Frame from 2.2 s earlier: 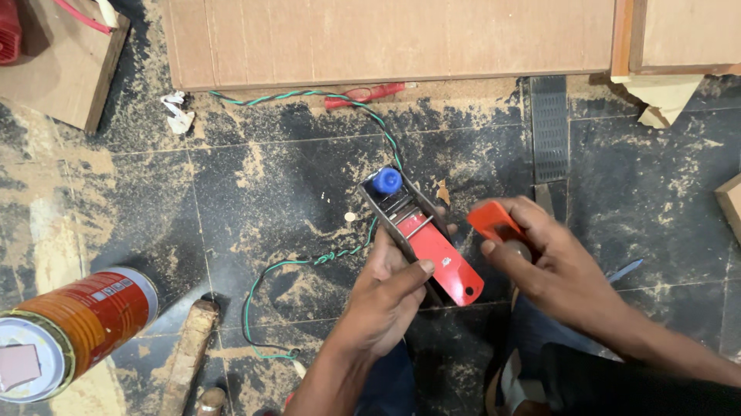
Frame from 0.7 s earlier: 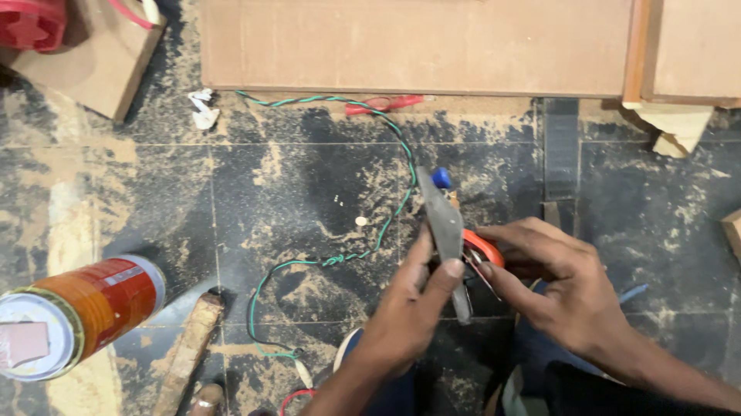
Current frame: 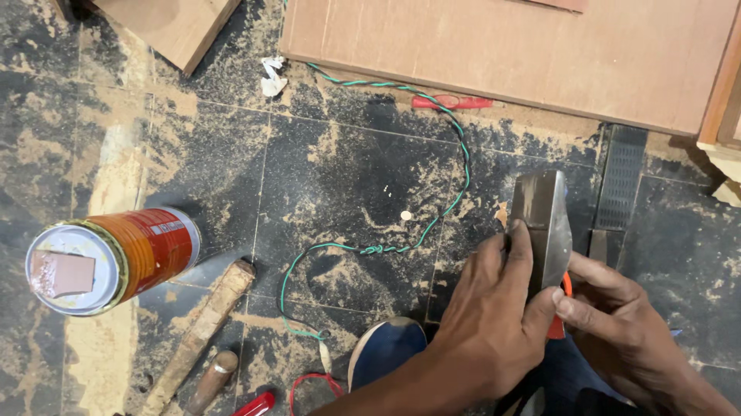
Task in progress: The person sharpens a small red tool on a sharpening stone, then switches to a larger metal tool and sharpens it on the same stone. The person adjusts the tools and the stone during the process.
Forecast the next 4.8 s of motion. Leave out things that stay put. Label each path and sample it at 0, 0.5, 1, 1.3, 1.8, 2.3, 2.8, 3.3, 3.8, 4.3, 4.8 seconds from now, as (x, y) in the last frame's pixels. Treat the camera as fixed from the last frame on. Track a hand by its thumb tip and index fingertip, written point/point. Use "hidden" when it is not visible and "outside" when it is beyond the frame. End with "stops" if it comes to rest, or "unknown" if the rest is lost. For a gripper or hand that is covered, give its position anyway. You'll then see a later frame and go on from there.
metal hand plane with blue knob and red blade: (546, 240) (542, 237) (542, 237) (541, 238) (541, 240) (543, 241) (543, 240) (540, 238) (538, 192) (581, 115) (583, 108)
orange lever cap: (567, 283) (567, 280) (567, 279) (567, 278) (566, 279) (567, 275) (568, 272) (569, 268) hidden hidden hidden
left hand: (555, 293)/(510, 227) (553, 290)/(509, 225) (548, 290)/(506, 227) (553, 292)/(508, 226) (551, 289)/(505, 223) (558, 291)/(507, 228) (556, 287)/(507, 226) (563, 285)/(500, 211) (557, 228)/(508, 174) (601, 176)/(537, 96) (591, 171)/(535, 92)
right hand: (559, 300)/(541, 255) (560, 298)/(540, 254) (561, 294)/(543, 255) (561, 293)/(542, 255) (568, 297)/(542, 253) (569, 282)/(551, 253) (572, 276)/(554, 256) (575, 280)/(550, 248) (567, 233)/(544, 201) (614, 178)/(575, 132) (622, 174)/(598, 131)

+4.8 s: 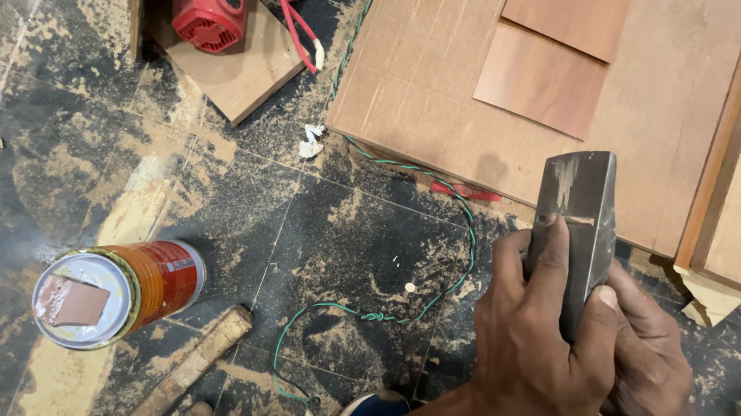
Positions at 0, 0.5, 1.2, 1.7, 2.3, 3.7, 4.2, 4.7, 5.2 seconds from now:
metal hand plane with blue knob and red blade: (580, 237) (583, 240) (593, 248) (592, 249) (583, 251) (610, 257) (602, 255) stops
orange lever cap: hidden hidden hidden hidden (612, 304) hidden hidden hidden (633, 300)
left hand: (602, 298)/(550, 222) (603, 300)/(550, 223) (612, 316)/(562, 236) (607, 319)/(557, 243) (602, 299)/(553, 230) (633, 330)/(563, 231) (628, 317)/(539, 226) (619, 318)/(550, 239) (621, 321)/(555, 242)
right hand: (608, 293)/(585, 251) (609, 292)/(585, 254) (619, 312)/(597, 269) (623, 313)/(602, 270) (622, 336)/(618, 280) (639, 327)/(627, 283) (649, 321)/(623, 280) (633, 328)/(614, 272) (635, 328)/(616, 279)

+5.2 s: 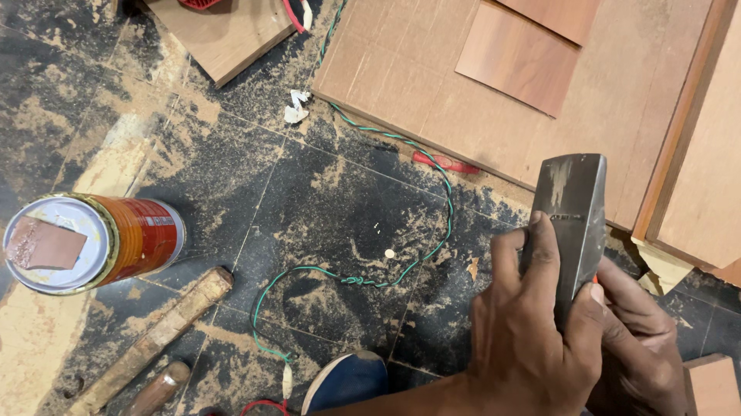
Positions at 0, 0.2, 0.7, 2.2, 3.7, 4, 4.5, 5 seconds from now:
metal hand plane with blue knob and red blade: (573, 233) (575, 236) (557, 234) (564, 240) (542, 238) (545, 239) stops
orange lever cap: (595, 278) (598, 282) (578, 274) (582, 279) hidden hidden (575, 276) (572, 274)
left hand: (592, 292)/(533, 216) (596, 294)/(536, 221) (576, 282)/(525, 216) (576, 296)/(545, 226) (574, 282)/(508, 216) (575, 284)/(510, 222) (583, 292)/(527, 221) (576, 284)/(521, 222)
right hand: (596, 303)/(581, 259) (601, 303)/(583, 258) (581, 310)/(556, 251) (587, 297)/(572, 258) (567, 310)/(547, 255) (571, 306)/(547, 252) (580, 289)/(559, 256) (576, 287)/(560, 256)

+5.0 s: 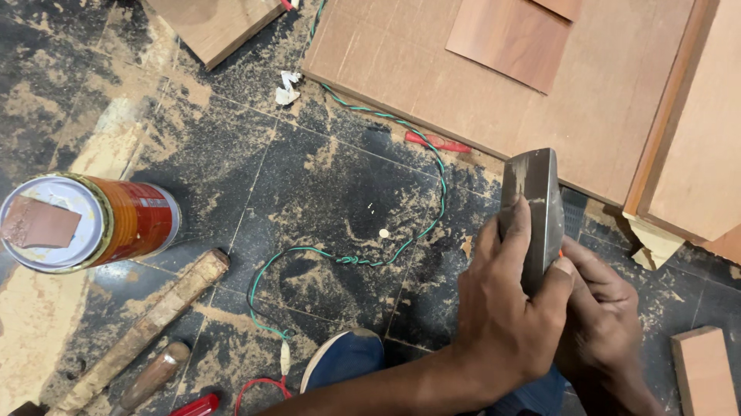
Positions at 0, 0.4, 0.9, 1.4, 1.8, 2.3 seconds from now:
metal hand plane with blue knob and red blade: (538, 217) (526, 217) (529, 224) (563, 246) (549, 246) (535, 238)
orange lever cap: (562, 253) (550, 248) (542, 257) (573, 285) (560, 282) (546, 271)
left hand: (562, 257)/(511, 200) (549, 251)/(500, 201) (564, 271)/(505, 210) (618, 306)/(534, 218) (595, 305)/(528, 224) (574, 290)/(514, 213)
right hand: (565, 265)/(550, 236) (557, 271)/(544, 239) (547, 276)/(520, 250) (575, 298)/(538, 270) (557, 296)/(528, 272) (544, 280)/(522, 260)

